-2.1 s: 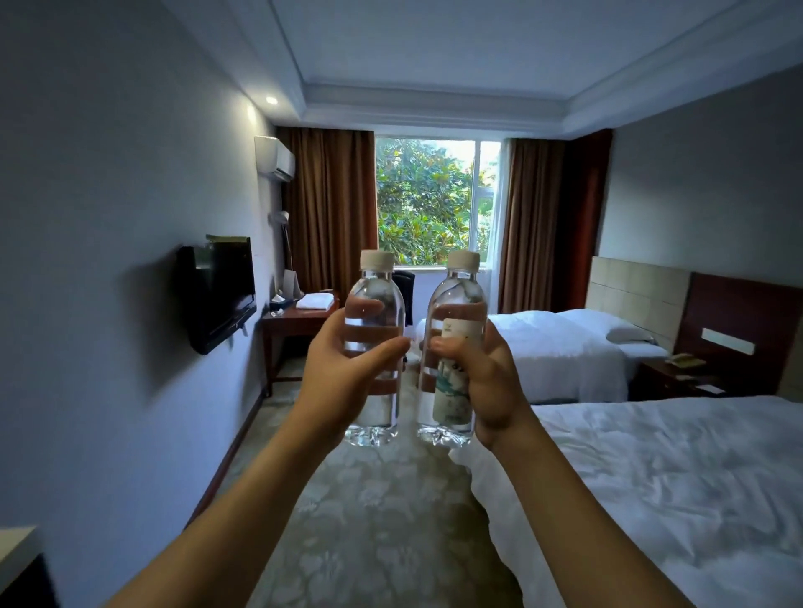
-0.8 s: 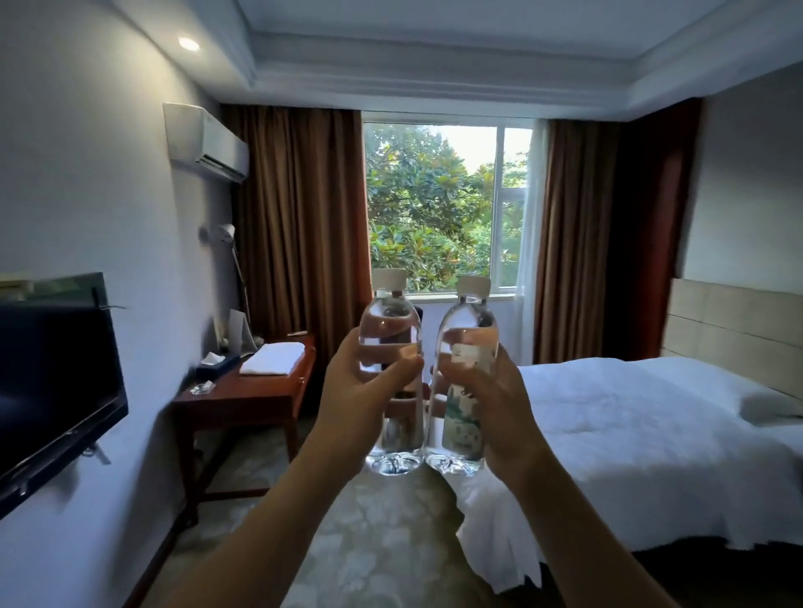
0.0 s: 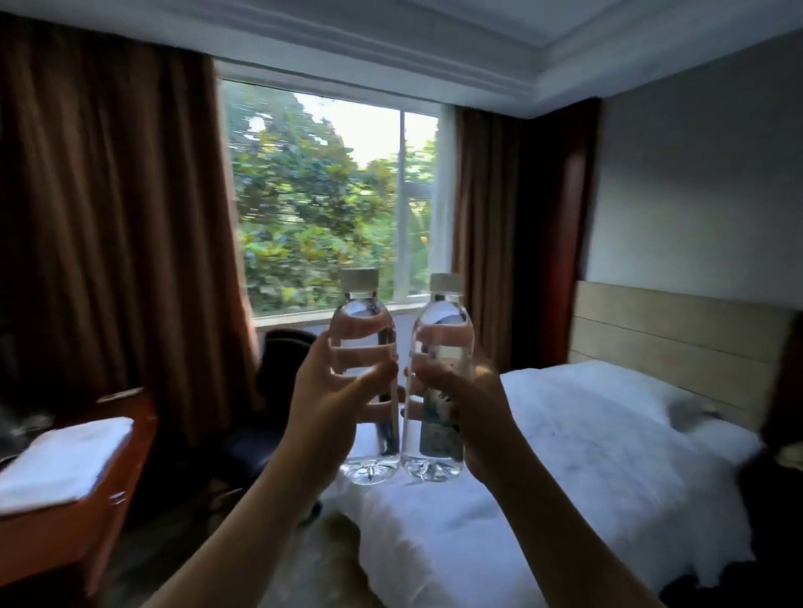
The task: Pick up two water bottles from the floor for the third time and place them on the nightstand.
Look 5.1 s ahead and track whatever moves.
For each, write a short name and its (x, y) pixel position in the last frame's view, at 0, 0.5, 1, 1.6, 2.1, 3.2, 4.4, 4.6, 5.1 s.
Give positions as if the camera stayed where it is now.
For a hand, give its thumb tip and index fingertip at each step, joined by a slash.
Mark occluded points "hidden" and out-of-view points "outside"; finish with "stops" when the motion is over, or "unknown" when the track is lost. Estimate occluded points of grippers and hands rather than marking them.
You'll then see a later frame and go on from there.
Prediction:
clear water bottle with white cap: (364, 379) (612, 337) (704, 320) (798, 306) outside outside outside stops
clear water bottle with white cap: (439, 380) (682, 348) (766, 328) outside outside outside outside stops
left hand: (403, 359)/(391, 325) (638, 332)/(630, 314) (727, 323)/(721, 308) outside outside outside outside stops
right hand: (421, 363)/(425, 342) (664, 340)/(671, 327) (753, 328)/(766, 313) outside outside outside outside stops

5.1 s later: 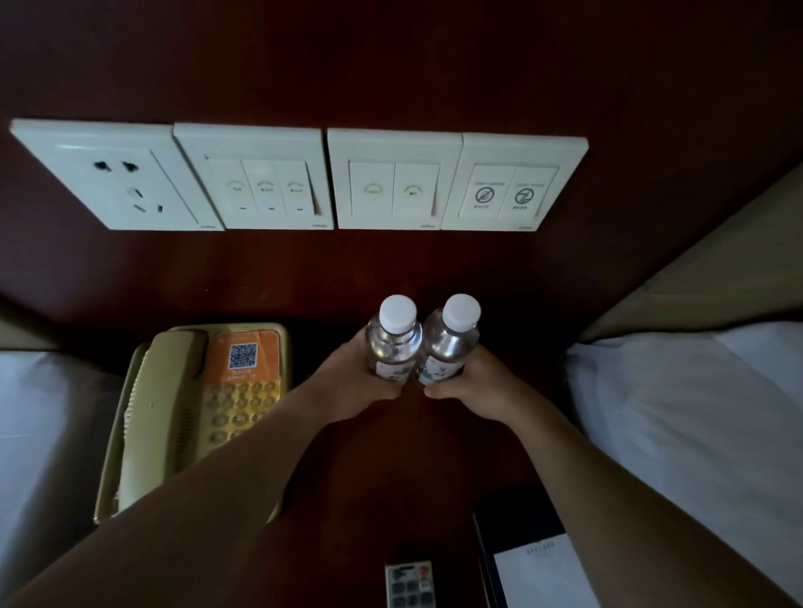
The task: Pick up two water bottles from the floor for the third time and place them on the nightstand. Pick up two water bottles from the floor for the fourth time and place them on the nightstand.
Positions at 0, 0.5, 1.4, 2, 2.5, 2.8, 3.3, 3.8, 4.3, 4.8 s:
right hand: (422, 394)/(419, 346) (739, 269)/outside unknown

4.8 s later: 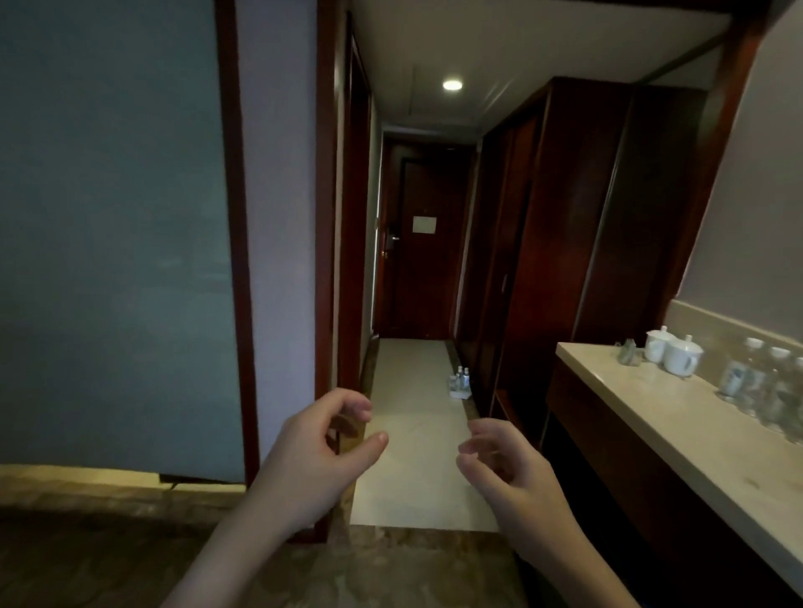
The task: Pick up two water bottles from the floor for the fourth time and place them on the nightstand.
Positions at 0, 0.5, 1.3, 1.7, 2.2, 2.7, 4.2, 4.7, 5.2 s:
clear water bottle with white cap: hidden hidden hidden (451, 381) (451, 381) (451, 381) (451, 392) (453, 383) (462, 317)
clear water bottle with white cap: hidden hidden hidden hidden (465, 370) (465, 370) (465, 376) (470, 362) (472, 315)
left hand: (386, 432)/(378, 409) (449, 313)/(448, 302) (431, 258)/(430, 253) (448, 249)/(448, 245) (454, 259)/(455, 256) (454, 276)/(454, 276) (458, 389)/(458, 391) (454, 383)/(457, 383) (465, 314)/(466, 314)
right hand: (451, 450)/(459, 426) (485, 319)/(492, 309) (437, 253)/(440, 248) (455, 245)/(459, 242) (463, 248)/(466, 247) (463, 267)/(469, 265) (461, 378)/(466, 375) (466, 365)/(471, 362) (469, 318)/(473, 314)

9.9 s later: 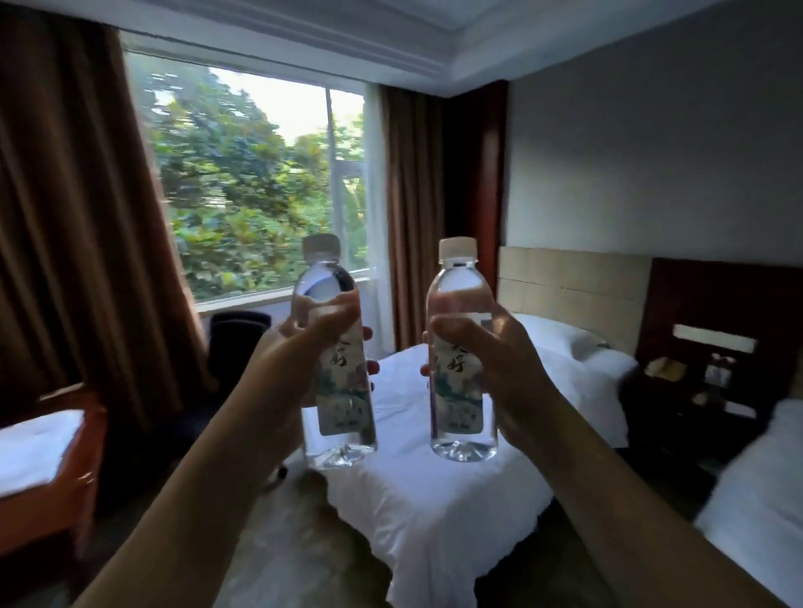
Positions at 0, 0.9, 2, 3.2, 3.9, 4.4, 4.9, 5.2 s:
clear water bottle with white cap: (331, 355) (503, 256) (664, 247) (715, 295) (708, 370) (709, 374) (698, 367) (699, 366)
clear water bottle with white cap: (460, 351) (559, 266) (697, 248) (743, 303) (729, 377) (731, 383) (745, 381) (743, 378)
left hand: (361, 307)/(361, 301) (516, 240)/(518, 244) (674, 242)/(675, 241) (722, 298)/(721, 293) (713, 375)/(713, 367) (710, 382)/(709, 374) (700, 374)/(698, 366) (700, 374)/(698, 366)
right hand: (442, 321)/(441, 315) (549, 254)/(554, 250) (690, 237)/(695, 237) (734, 302)/(741, 299) (722, 377)/(727, 371) (720, 389)/(729, 382) (735, 388)/(742, 381) (733, 386)/(740, 378)

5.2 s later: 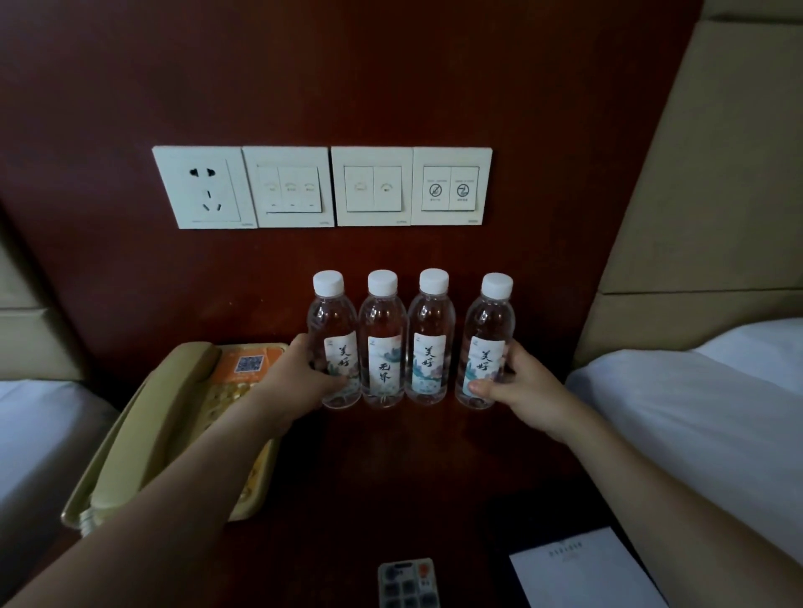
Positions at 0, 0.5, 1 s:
left hand: (346, 384)/(331, 342) (351, 390)/(331, 344) (363, 400)/(335, 353)
right hand: (467, 388)/(475, 344) (461, 385)/(462, 334) (461, 386)/(464, 336)

